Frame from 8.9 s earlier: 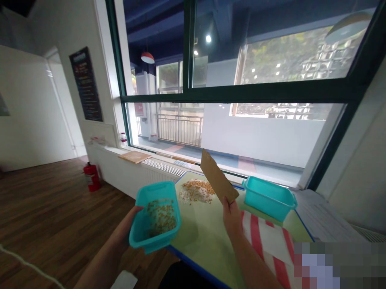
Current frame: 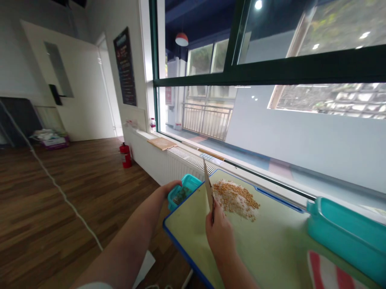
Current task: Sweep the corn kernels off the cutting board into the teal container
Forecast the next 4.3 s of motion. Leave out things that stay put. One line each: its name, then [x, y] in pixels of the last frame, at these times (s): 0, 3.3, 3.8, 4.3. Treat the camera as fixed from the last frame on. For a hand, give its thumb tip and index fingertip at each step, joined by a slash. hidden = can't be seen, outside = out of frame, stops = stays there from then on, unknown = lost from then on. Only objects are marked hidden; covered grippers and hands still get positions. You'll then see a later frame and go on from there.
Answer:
teal plastic container: [183, 193] hidden [147, 255] [160, 255]
brown cardboard piece: [209, 189] [196, 196] [235, 182] [241, 196]
right hand: [213, 212]/[212, 200] [208, 225]/[211, 228] [261, 211]/[254, 200] [263, 226]/[259, 217]

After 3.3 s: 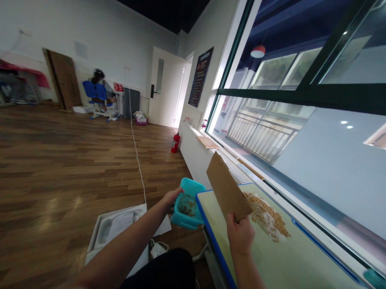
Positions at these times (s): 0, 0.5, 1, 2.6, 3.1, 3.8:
teal plastic container: hidden [182, 207] [188, 213] [190, 218] stops
brown cardboard piece: [227, 188] [266, 192] [269, 210] [263, 212] [260, 210] [254, 211]
right hand: [230, 211]/[231, 218] [285, 225]/[282, 218] [283, 244]/[283, 240] [270, 240]/[269, 243] [265, 240]/[266, 243] [257, 238]/[258, 244]

